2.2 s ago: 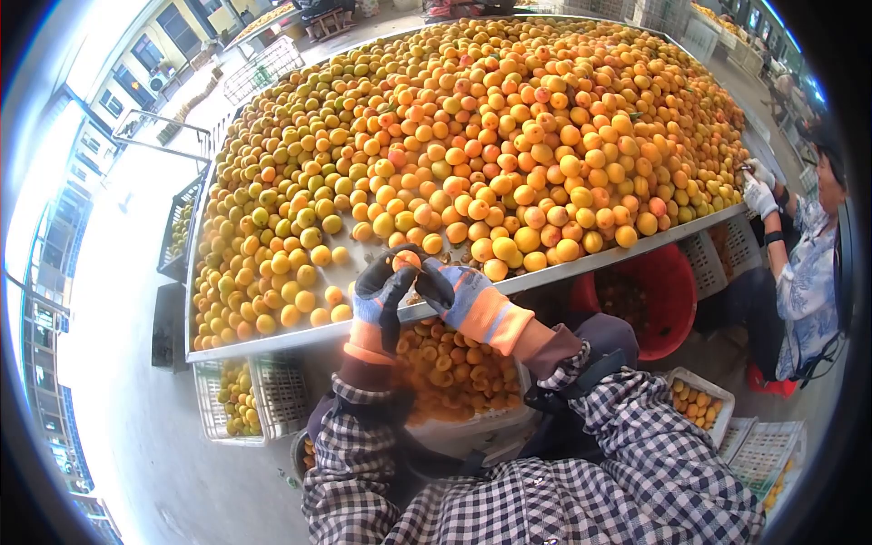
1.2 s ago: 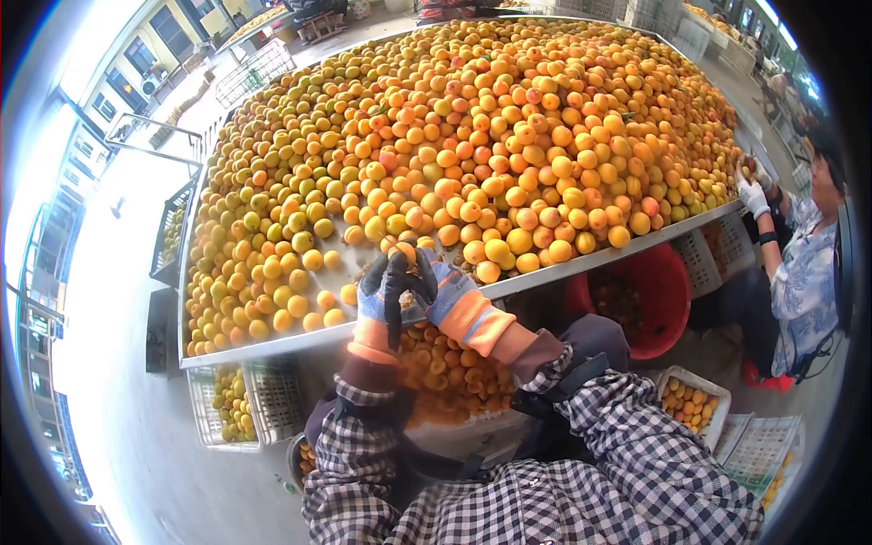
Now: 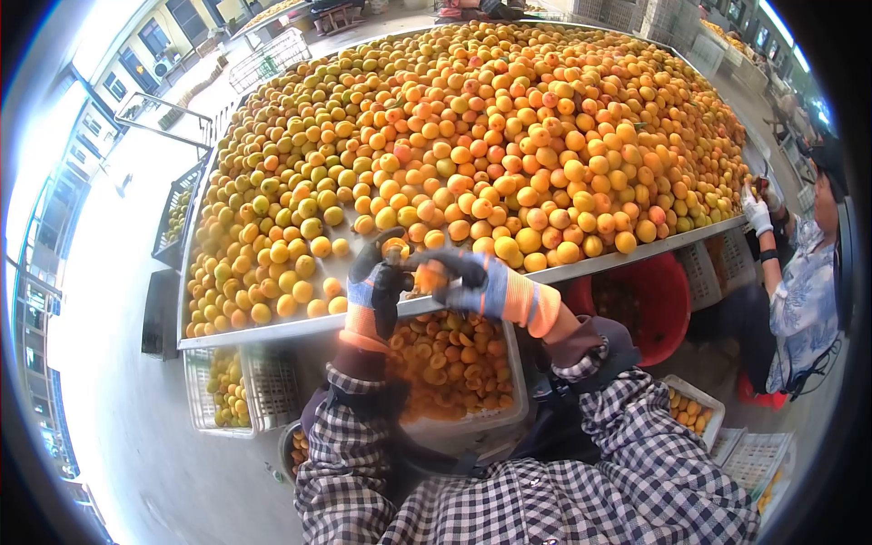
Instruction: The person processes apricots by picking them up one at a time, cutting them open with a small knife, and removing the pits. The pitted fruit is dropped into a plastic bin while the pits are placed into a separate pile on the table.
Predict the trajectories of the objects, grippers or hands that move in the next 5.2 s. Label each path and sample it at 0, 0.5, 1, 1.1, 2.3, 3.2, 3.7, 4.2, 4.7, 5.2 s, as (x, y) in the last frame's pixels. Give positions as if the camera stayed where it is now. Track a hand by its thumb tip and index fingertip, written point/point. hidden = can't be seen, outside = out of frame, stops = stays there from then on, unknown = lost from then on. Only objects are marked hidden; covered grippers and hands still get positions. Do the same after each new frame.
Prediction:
small curved knife with red handle: (413, 268) (515, 181) (512, 178) (511, 184) (429, 240) (417, 260) (433, 252) (457, 239) (490, 232) (454, 251)
orange apricot: (396, 252) (443, 271) hidden hidden hidden hidden hidden hidden hidden hidden
orange apricot: hidden hidden hidden hidden (408, 247) (403, 257) (350, 275) hidden hidden hidden
orange apricot: hidden hidden hidden hidden hidden hidden hidden hidden (401, 239) (425, 253)
left hand: (395, 254)/(401, 235) (451, 279)/(450, 254) (456, 269)/(454, 255) (454, 264)/(449, 249) (412, 250)/(403, 229) (413, 266)/(404, 241) (370, 288)/(344, 258) (260, 425)/(245, 409) (406, 253)/(398, 230) (427, 268)/(425, 240)
right hand: (440, 298)/(417, 261) (477, 185)/(467, 180) (497, 172)/(477, 184) (497, 175)/(478, 189) (403, 260)/(409, 233) (433, 287)/(423, 269) (437, 278)/(432, 265) (450, 267)/(444, 251) (484, 251)/(490, 230) (464, 274)/(460, 250)

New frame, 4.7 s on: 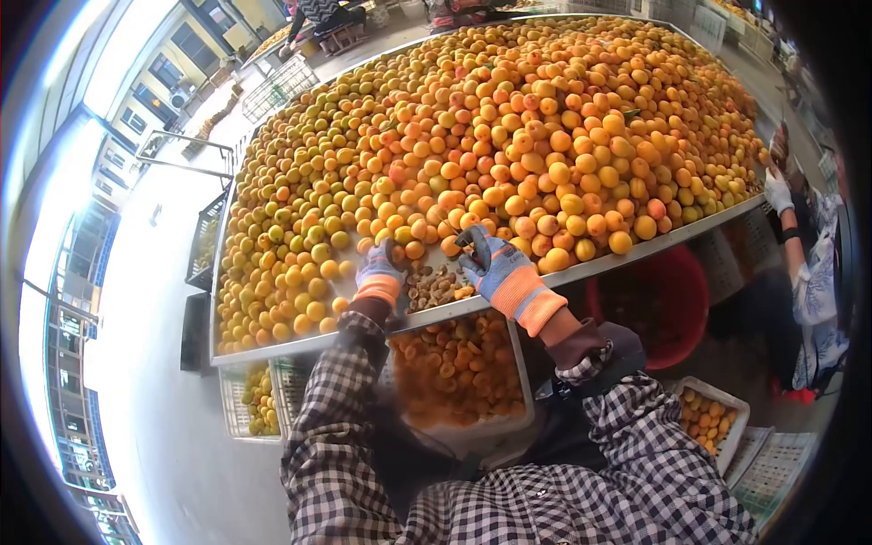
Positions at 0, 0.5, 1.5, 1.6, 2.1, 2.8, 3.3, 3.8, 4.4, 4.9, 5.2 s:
small curved knife with red handle: (467, 243) (433, 264) (410, 280) (408, 280) (410, 276) (406, 275) (408, 271) (418, 259) (429, 324) (423, 313) (432, 269)
orange apricot: (398, 253) (408, 268) (392, 278) (391, 276) (388, 269) (397, 275) (403, 275) (393, 294) (390, 285) (377, 278) (386, 277)
left hand: (403, 266)/(395, 245) (409, 282)/(408, 255) (393, 285)/(392, 263) (393, 285)/(393, 262) (379, 276)/(403, 261) (400, 279)/(403, 263) (396, 289)/(404, 269) (390, 292)/(399, 288) (394, 290)/(399, 285) (379, 279)/(386, 266) (387, 275)/(395, 264)
right hand: (461, 262)/(468, 241) (443, 286)/(439, 263) (421, 303)/(413, 287) (420, 303)/(413, 286) (416, 300)/(414, 285) (404, 300)/(395, 260) (406, 299)/(397, 253) (413, 287)/(406, 250) (441, 345)/(413, 316) (441, 336)/(426, 319) (432, 296)/(424, 276)

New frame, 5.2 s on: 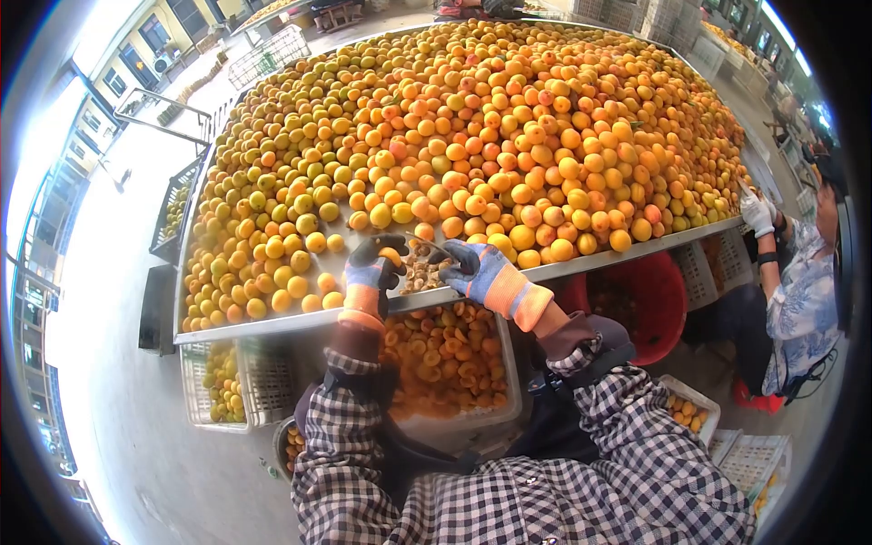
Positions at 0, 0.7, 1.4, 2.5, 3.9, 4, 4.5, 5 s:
small curved knife with red handle: (443, 251) (427, 213) (436, 212) (414, 262) (413, 263) (413, 260) (417, 264) (432, 237)
orange apricot: (424, 232) (424, 232) (432, 232) (396, 255) (400, 251) (400, 249) (403, 252) (417, 250)
left hand: (392, 254)/(401, 243) (396, 245)/(400, 236) (399, 242)/(403, 236) (404, 265)/(395, 239) (391, 250)/(416, 252) (386, 248)/(411, 249) (400, 249)/(409, 251) (408, 273)/(415, 256)
right hand: (441, 280)/(433, 258) (425, 226)/(426, 211) (432, 236)/(430, 214) (422, 285)/(423, 268) (415, 284)/(418, 266) (419, 282)/(427, 259) (416, 292)/(412, 270) (431, 267)/(417, 236)

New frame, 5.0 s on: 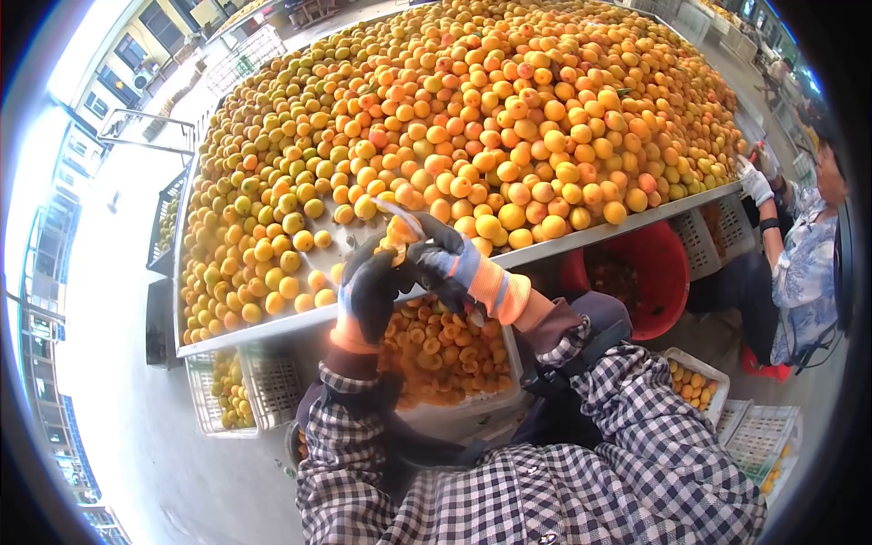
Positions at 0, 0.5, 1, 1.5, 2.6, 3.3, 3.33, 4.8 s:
small curved knife with red handle: (411, 222) (436, 240) (484, 166) (480, 154) (389, 182) (414, 192) (415, 193) (473, 184)
orange apricot: (398, 237) (377, 247) (420, 255) hidden hidden hidden hidden hidden
orange apricot: hidden hidden hidden hidden hidden (393, 211) (393, 212) (303, 478)
left hand: (391, 261)/(398, 243) (377, 255)/(381, 230) (434, 264)/(426, 237) (428, 259)/(422, 237) (382, 236)/(392, 235) (369, 250)/(377, 233) (370, 250)/(377, 233) (251, 465)/(251, 457)
right hand: (413, 254)/(396, 222) (420, 256)/(405, 236) (440, 179)/(433, 169) (457, 156)/(440, 162) (408, 200)/(399, 179) (404, 199)/(400, 202) (403, 199)/(400, 203) (457, 193)/(463, 197)

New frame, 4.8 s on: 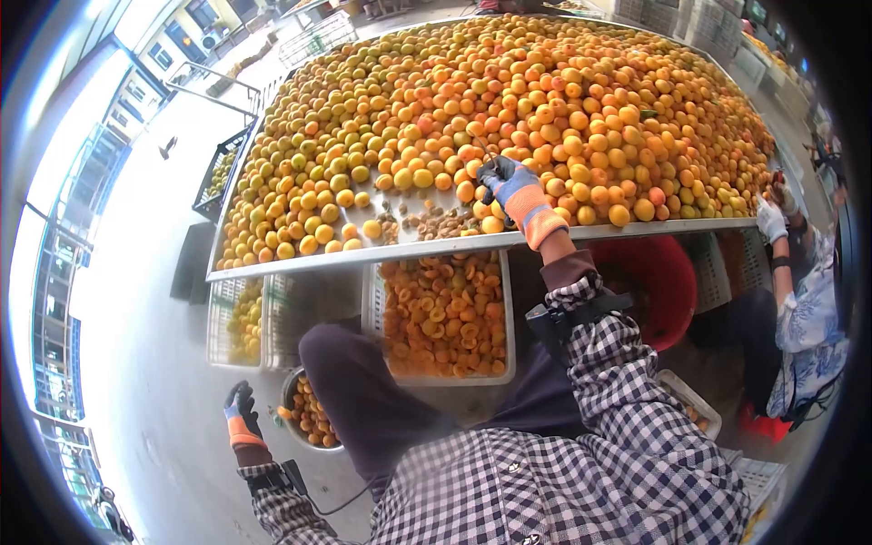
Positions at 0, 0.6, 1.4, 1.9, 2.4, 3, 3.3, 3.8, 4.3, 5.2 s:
small curved knife with red handle: (490, 166) (513, 161) (492, 177) (489, 177) (453, 187) (433, 203) (428, 206) (427, 208) (423, 206) (420, 198)
red-blushed apricot: hidden hidden (453, 189) (453, 195) (435, 192) (412, 198) (410, 200) (411, 199) (406, 195) (407, 187)
left hand: (241, 385)/(244, 382) (460, 189)/(450, 178) (451, 202)/(452, 182) (454, 204)/(449, 180) (433, 194)/(433, 179) (418, 209)/(417, 185) (418, 211)/(416, 187) (410, 203)/(418, 189) (396, 196)/(420, 191) (415, 196)/(413, 183)
right hand: (475, 170)/(481, 177) (494, 163)/(502, 160) (485, 181)/(492, 181) (482, 184)/(486, 178) (445, 196)/(447, 186) (442, 223)/(438, 206) (436, 230)/(431, 211) (426, 228)/(426, 212) (427, 235)/(428, 215) (426, 222)/(425, 208)

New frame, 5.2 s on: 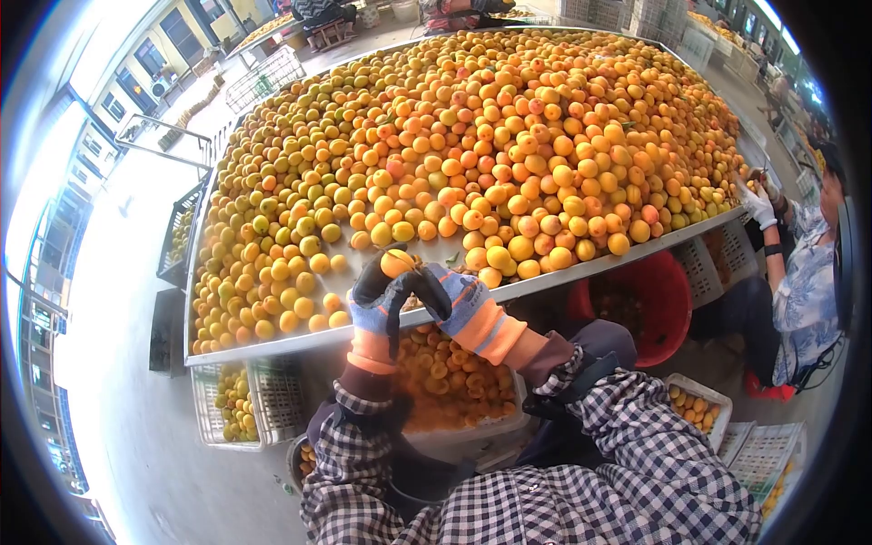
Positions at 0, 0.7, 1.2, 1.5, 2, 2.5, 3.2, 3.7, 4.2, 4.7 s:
small curved knife with red handle: (413, 270) (419, 269) (427, 259) (431, 253) (448, 277) (510, 197) (508, 198) (492, 183) (450, 238) (448, 252)
red-blushed apricot: (398, 263) (411, 261) (414, 274) (418, 265) (398, 276) (448, 292) hidden hidden hidden hidden
left hand: (410, 274)/(404, 255) (397, 265)/(431, 260) (411, 271)/(416, 263) (406, 277)/(413, 257) (401, 287)/(398, 257) (454, 300)/(456, 278) (456, 293)/(455, 270) (416, 277)/(406, 263) (436, 299)/(442, 285) (426, 278)/(424, 258)
right hand: (424, 297)/(420, 281) (428, 302)/(432, 263) (428, 305)/(430, 275) (427, 278)/(427, 246) (435, 290)/(419, 259) (470, 212)/(460, 206) (493, 196)/(474, 207) (472, 195)/(473, 198) (467, 254)/(466, 241) (431, 279)/(428, 244)

